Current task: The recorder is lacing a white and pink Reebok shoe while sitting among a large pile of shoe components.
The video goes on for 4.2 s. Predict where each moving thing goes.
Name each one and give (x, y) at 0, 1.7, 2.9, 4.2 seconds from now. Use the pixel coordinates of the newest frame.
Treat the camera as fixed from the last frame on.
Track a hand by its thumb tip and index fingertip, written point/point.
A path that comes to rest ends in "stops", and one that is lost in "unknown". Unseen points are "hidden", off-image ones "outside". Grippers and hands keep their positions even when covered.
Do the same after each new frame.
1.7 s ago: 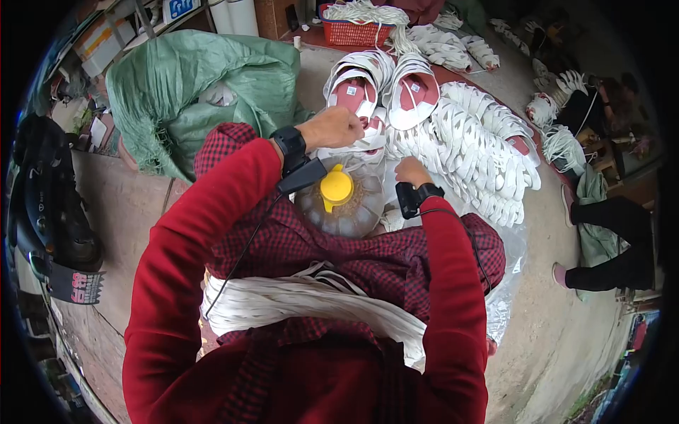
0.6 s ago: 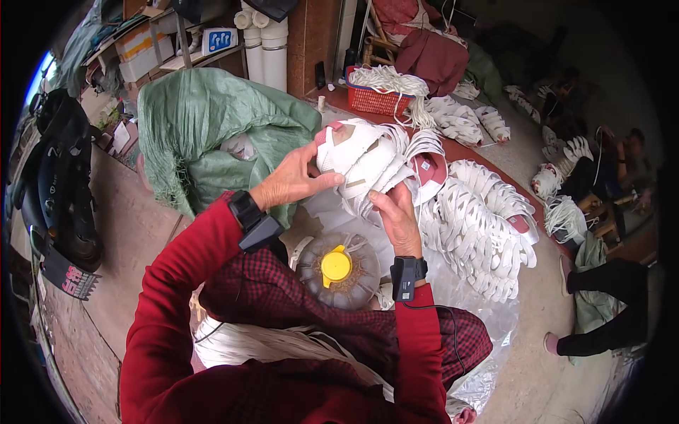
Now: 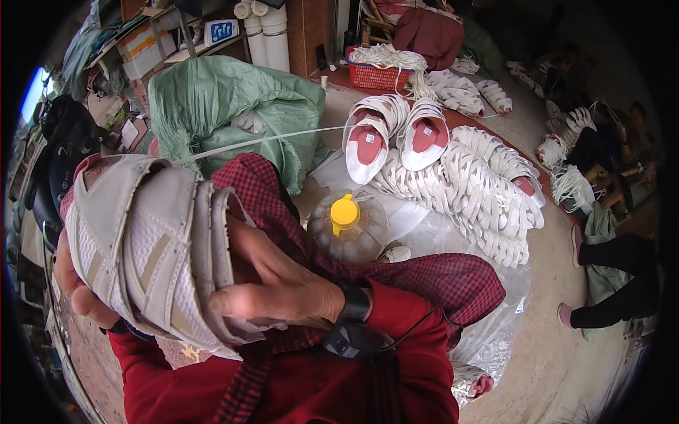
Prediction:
stack of white and pink shoe uppers: (154, 246) (336, 235) stops
flat white shoelace: (265, 139) (337, 145) hidden (247, 188)
left hand: (86, 302)/(104, 200) (331, 159)/(329, 158) (366, 158)/(372, 165) (193, 45)/(215, 41)
right hand: (217, 305)/(189, 223) (483, 158)/(487, 166) (381, 175)/(386, 164) (382, 160)/(389, 153)

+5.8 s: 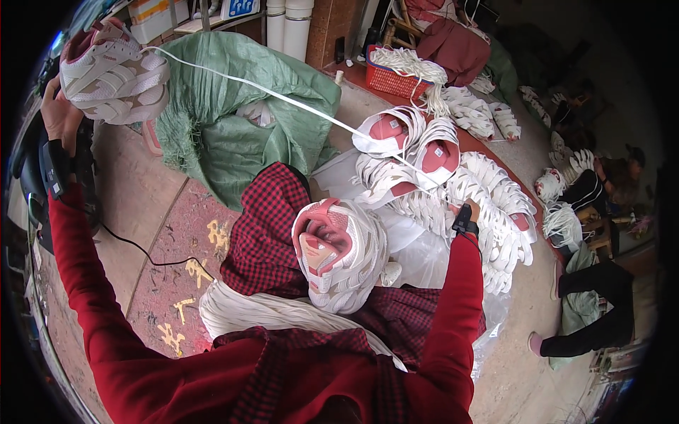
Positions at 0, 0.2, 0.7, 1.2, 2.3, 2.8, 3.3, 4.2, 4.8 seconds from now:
stack of white and pink shoe uppers: (339, 254) (339, 254) (339, 254) (339, 254) (339, 254) (339, 254) (368, 263) (355, 261) (350, 266)
stack of white and pink shoe uppers: (112, 74) (174, 70) (290, 72) (276, 94) (294, 144) (236, 211) (327, 268) (312, 247) (335, 249)
flat white shoelace: (281, 98) (290, 159) (364, 171) (422, 131) hidden (355, 154) (355, 154) (355, 154) hidden
left hand: (67, 76)/(81, 63) (100, 56)/(127, 34) (212, 20)/(260, 9) (209, 50)/(246, 44) (202, 51)/(266, 39) (147, 129)/(189, 115) (302, 248)/(317, 201) (284, 213)/(310, 167) (329, 220)/(342, 204)
right hand: (469, 200)/(467, 203) (435, 159)/(430, 155) (371, 160)/(339, 174) (485, 142)/(485, 169) (357, 196)/(355, 160) (407, 240)/(401, 223) (378, 250)/(380, 235) (368, 250)/(373, 237) (366, 249)/(368, 239)

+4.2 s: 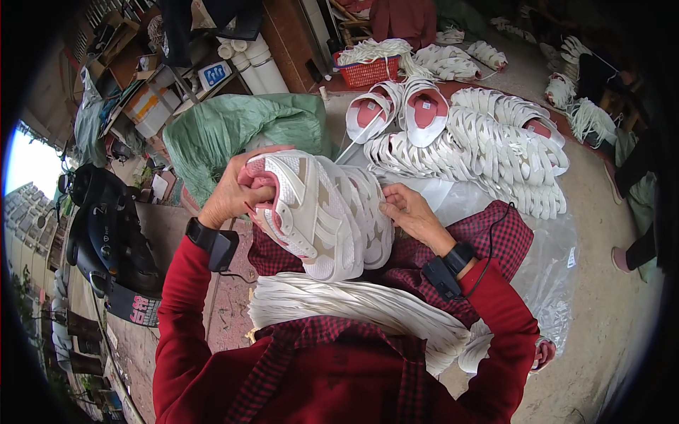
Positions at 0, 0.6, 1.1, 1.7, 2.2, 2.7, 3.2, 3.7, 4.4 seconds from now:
stack of white and pink shoe uppers: (371, 220) (374, 232) (356, 250) stops
stack of white and pink shoe uppers: (313, 212) (336, 208) (343, 174) (377, 174) (355, 184) (359, 172) (354, 175) (360, 176) (351, 180)
left hand: (276, 189)/(284, 149) (318, 183)/(325, 168) (334, 135)/(337, 130) (359, 136)/(354, 125) (343, 255)/(340, 252) (319, 201)/(321, 190) (339, 171)/(331, 124) (358, 166)/(342, 126) (329, 176)/(326, 148)
right hand: (381, 207)/(384, 196) (381, 208)/(387, 202) (388, 187)/(389, 200) (419, 187)/(423, 161) (359, 163)/(372, 130) (360, 141)/(381, 131) (371, 148)/(377, 142) (371, 150)/(378, 135) (379, 225)/(382, 218)

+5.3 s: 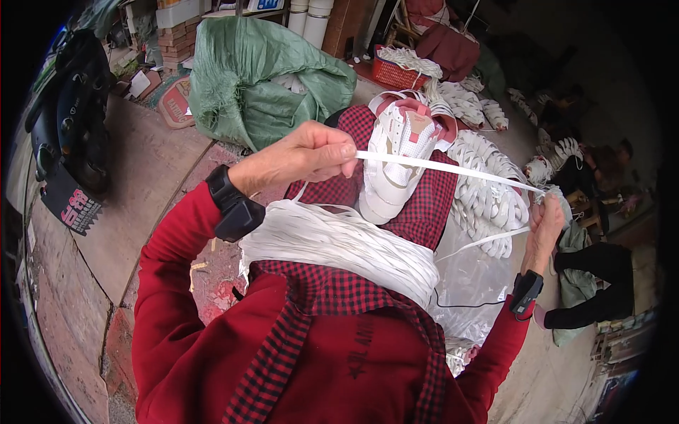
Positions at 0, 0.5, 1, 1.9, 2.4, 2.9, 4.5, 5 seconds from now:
flat white shoelace: (446, 167) (423, 197) (398, 206) (415, 164) (408, 165) (409, 166) (412, 164) (415, 162)
left hand: (354, 147)/(342, 177) (409, 185)/(396, 192) (395, 204)/(382, 202) (398, 161)/(400, 155) (395, 162)/(397, 153) (397, 163)/(399, 154) stops
right hand: (545, 195)/(539, 202) (498, 201)/(497, 196) (395, 211)/(390, 201) (414, 166)/(411, 166) (411, 165)/(413, 164) (412, 166)/(414, 167) (414, 166)/(419, 167) (413, 167)/(410, 166)

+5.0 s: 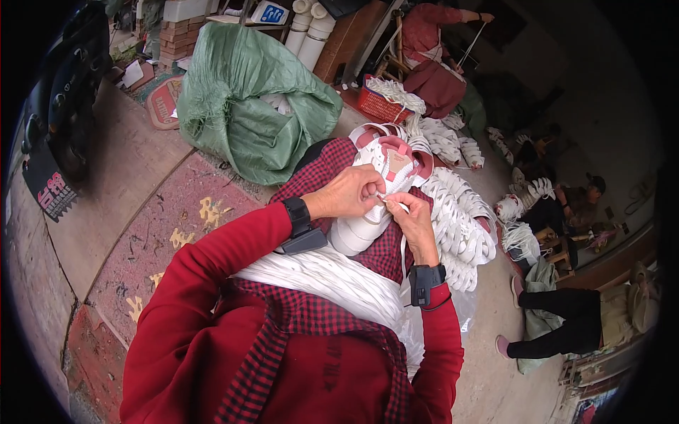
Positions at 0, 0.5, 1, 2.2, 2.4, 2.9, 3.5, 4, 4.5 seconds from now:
stack of white and pink shoe uppers: (382, 180) (381, 177) (381, 179) (379, 178) (379, 177) (382, 184) (380, 177) (368, 179) (377, 181)
flat white shoelace: (388, 199) (390, 202) (389, 201) (378, 198) (376, 194) (367, 194) (322, 162) (262, 164) (382, 200)
left hand: (374, 202)/(378, 192) (372, 202)/(377, 193) (372, 203)/(378, 193) (369, 198)/(371, 193) (370, 195)/(369, 190) (356, 184)/(347, 178) (251, 120)/(240, 123) (119, 109)/(112, 101) (371, 190)/(354, 186)
right hand: (386, 203)/(383, 202) (386, 200)/(389, 200) (394, 203)/(393, 202) (382, 200)/(384, 194) (380, 199)/(383, 194) (381, 199)/(384, 197) (376, 193)/(378, 194) (370, 191)/(374, 193) (389, 198)/(391, 203)

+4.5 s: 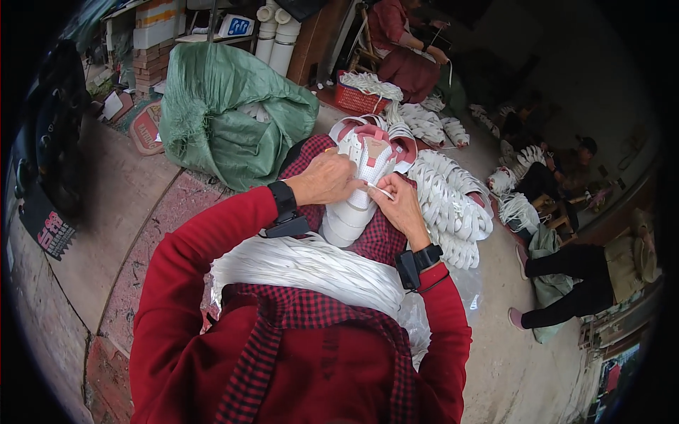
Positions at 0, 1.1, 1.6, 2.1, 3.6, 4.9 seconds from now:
flat white shoelace: (371, 188) (363, 182) (357, 175) (382, 188) (360, 180) (359, 181)
left hand: (359, 180)/(342, 178) (286, 159)/(295, 154) unknown
right hand: (378, 185)/(381, 190) (417, 211)/(417, 208) (516, 290)/(517, 288) (533, 321)/(534, 319) (379, 190)/(385, 186) (379, 166)/(374, 146)

